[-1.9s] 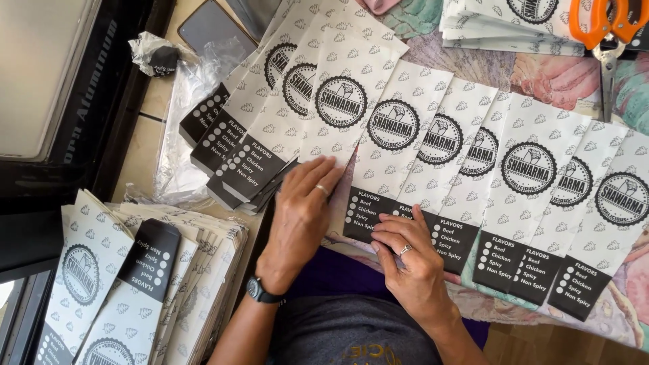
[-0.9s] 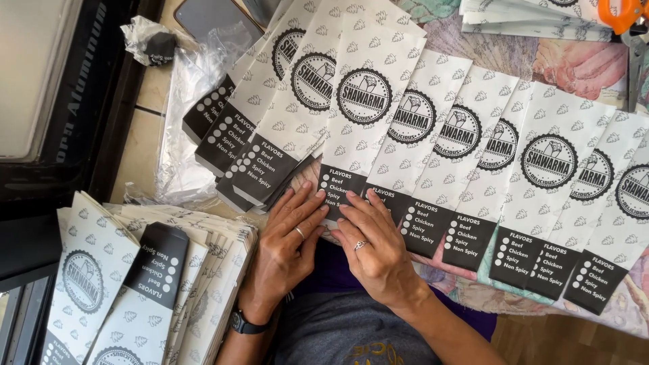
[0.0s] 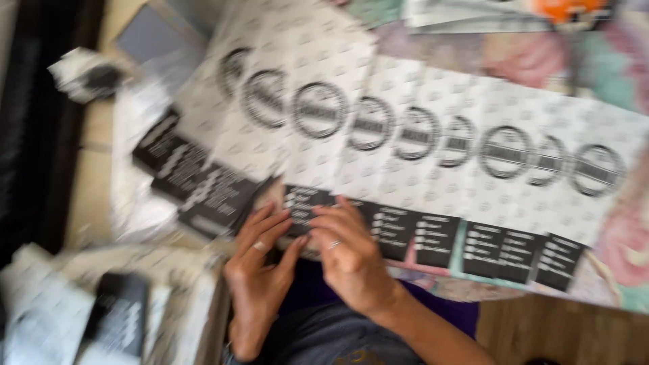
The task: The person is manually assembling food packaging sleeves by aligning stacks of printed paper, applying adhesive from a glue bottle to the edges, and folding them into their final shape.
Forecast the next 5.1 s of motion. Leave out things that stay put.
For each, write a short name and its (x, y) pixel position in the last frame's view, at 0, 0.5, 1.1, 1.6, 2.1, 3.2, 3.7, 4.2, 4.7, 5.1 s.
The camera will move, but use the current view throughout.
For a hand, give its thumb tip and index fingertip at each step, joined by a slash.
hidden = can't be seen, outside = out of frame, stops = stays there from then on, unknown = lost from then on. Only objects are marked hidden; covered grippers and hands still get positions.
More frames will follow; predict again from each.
white glue bottle with red tip: hidden outside outside outside (624, 317) (611, 310) (592, 306) (626, 317) (585, 302) (614, 318)
left hand: (294, 229)/(294, 222) (270, 198)/(273, 187) (532, 265)/(552, 261) (528, 268)/(534, 255) (517, 275)/(534, 253) (516, 258)/(537, 253) (529, 256)/(539, 259) (494, 249)/(498, 254) (493, 270)/(503, 253) (499, 263)/(501, 254)
right hand: (314, 231)/(311, 232) (349, 231)/(344, 225) outside outside (585, 311)/(607, 313) (574, 305)/(593, 297) (555, 301)/(600, 300) (595, 320)/(612, 311) (536, 298)/(557, 284) (579, 315)/(601, 305)

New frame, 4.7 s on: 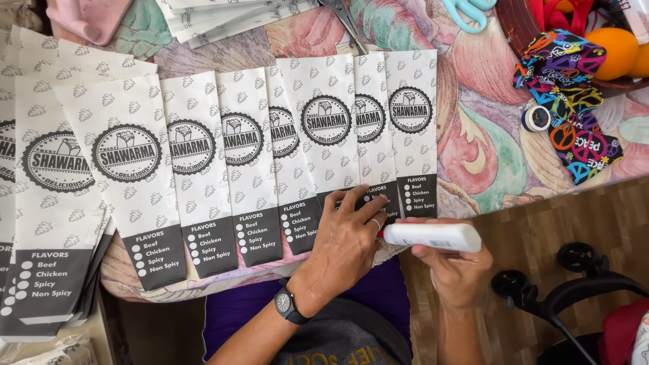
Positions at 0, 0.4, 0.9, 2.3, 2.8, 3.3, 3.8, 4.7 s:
white glue bottle with red tip: (433, 236) (468, 237) (458, 234) (433, 240) (421, 239) (401, 242) (353, 249) (387, 240)
left hand: (380, 234)/(381, 216) (381, 226)/(380, 218) (364, 226)/(381, 218) (344, 234)/(347, 219) (332, 231)/(346, 218) (299, 242)/(299, 236) (307, 253)/(298, 233) (283, 243)/(298, 233)
right hand: (415, 245)/(429, 224) (455, 243)/(470, 226) (449, 243)/(465, 229) (419, 251)/(432, 227) (408, 250)/(420, 229) (392, 256)/(402, 228) (338, 265)/(351, 237) (378, 252)/(387, 229)

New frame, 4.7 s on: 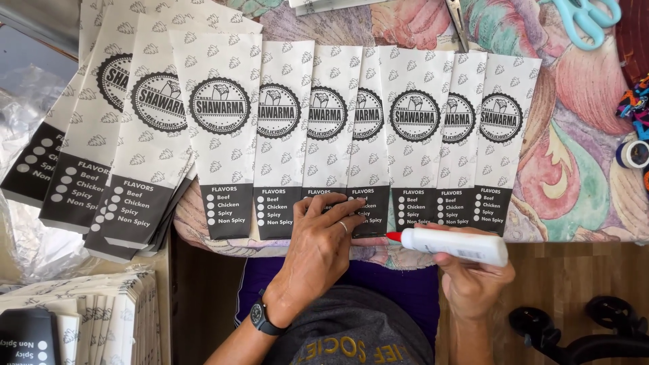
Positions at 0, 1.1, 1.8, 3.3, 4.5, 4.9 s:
white glue bottle with red tip: (452, 245) (378, 238) (375, 244) (324, 242) (247, 235) (273, 230)
left hand: (346, 225)/(363, 219) (318, 241)/(322, 220) (300, 227)/(323, 218) (271, 235)/(265, 220) (209, 251)/(212, 217) (213, 242)/(211, 215)
right hand: (440, 255)/(453, 235) (359, 254)/(374, 226) (358, 256)/(372, 230) (314, 258)/(327, 228) (235, 254)/(247, 221) (267, 247)/(277, 216)

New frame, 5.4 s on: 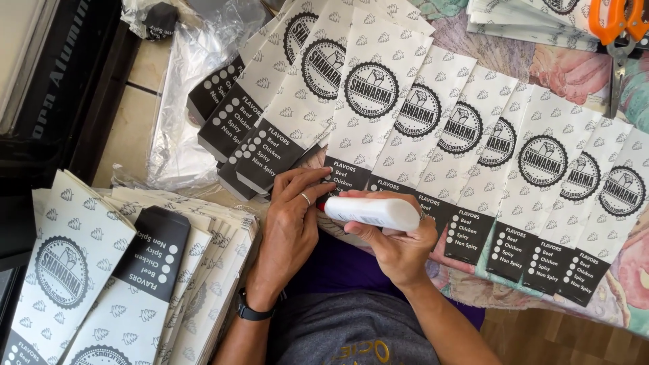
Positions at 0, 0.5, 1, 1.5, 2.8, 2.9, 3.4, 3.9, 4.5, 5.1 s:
white glue bottle with red tip: (371, 212) (523, 239) outside outside stops
printed shawarma paper sleeve: (611, 214) (611, 214) (611, 214) (611, 214) (614, 211) (609, 210) (610, 212) outside stops
printed shawarma paper sleeve: (574, 202) (574, 202) (574, 202) (574, 202) (574, 202) (574, 202) (574, 202) (574, 202) (586, 208) (586, 208)
left hand: (314, 197)/(337, 185) (313, 205)/(340, 189) (540, 286)/(536, 278) (553, 289)/(576, 284) (550, 278)/(559, 283) (555, 280)/(560, 279) (547, 285)/(565, 278) (533, 287)/(550, 281) (523, 283)/(525, 282) (524, 271)/(530, 275)
right hand: (342, 225)/(366, 198) (529, 254)/(539, 239) outside (574, 304)/(591, 294) (602, 288)/(608, 296) (600, 288)/(607, 295) (593, 285)/(613, 288) (589, 295)/(607, 278) (555, 296)/(557, 288) (548, 278)/(572, 276)

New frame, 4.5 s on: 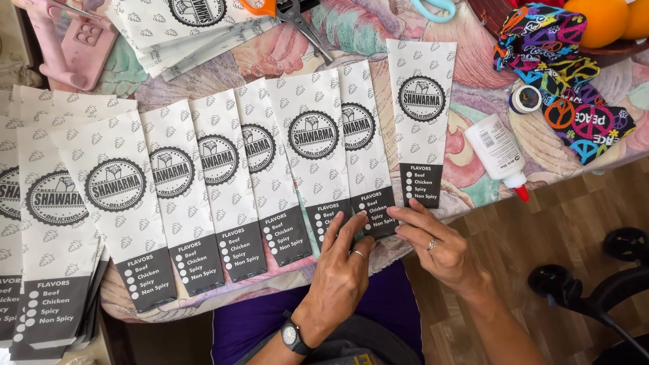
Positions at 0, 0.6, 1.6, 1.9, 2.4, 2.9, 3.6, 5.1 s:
printed shawarma paper sleeve: (363, 150) (362, 150) (360, 150) (364, 141) (326, 122) stops
printed shawarma paper sleeve: (267, 172) (267, 172) (267, 172) (267, 172) (267, 172) (267, 172) (267, 172) (286, 163)
left hand: (364, 243)/(367, 240) (363, 231)/(365, 233) (353, 239)/(369, 227) (319, 258)/(323, 242) (329, 259)/(337, 249) (332, 252)/(332, 251) (323, 246)/(324, 234) (307, 262)/(305, 242)
right hand: (402, 232)/(395, 226) (382, 223)/(392, 211) (401, 219)/(390, 214) (395, 221)/(388, 204) (365, 245)/(359, 239) (365, 239)/(358, 236) (360, 232)/(354, 223) (331, 257)/(325, 241)

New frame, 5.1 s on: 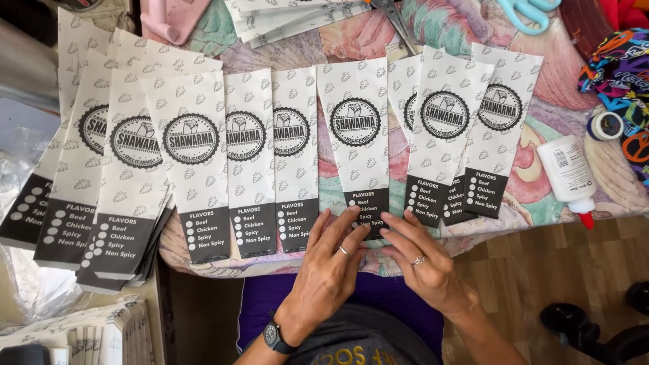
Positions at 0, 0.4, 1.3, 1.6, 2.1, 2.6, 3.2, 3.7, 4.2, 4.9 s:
printed shawarma paper sleeve: (358, 148) (358, 155) (358, 153) (358, 153) (357, 154) (395, 148) stops
printed shawarma paper sleeve: (295, 158) (295, 158) (295, 158) (295, 158) (295, 158) (336, 153) (340, 158) stops
left hand: (362, 247)/(366, 228) (359, 249)/(360, 246) (352, 236)/(355, 230) (362, 235)/(359, 223) (348, 243)/(358, 233) (398, 242)/(373, 203) (343, 255)/(344, 244) (343, 245)/(341, 249) (335, 243)/(337, 239) (332, 241)/(334, 232)
right hand: (384, 248)/(384, 231) (390, 245)/(389, 238) (389, 232)/(387, 228) (390, 232)/(386, 227) (400, 232)/(385, 227) (411, 234)/(406, 219) (369, 251)/(368, 241) (369, 242)/(368, 239) (363, 238)/(367, 231) (357, 237)/(368, 231)

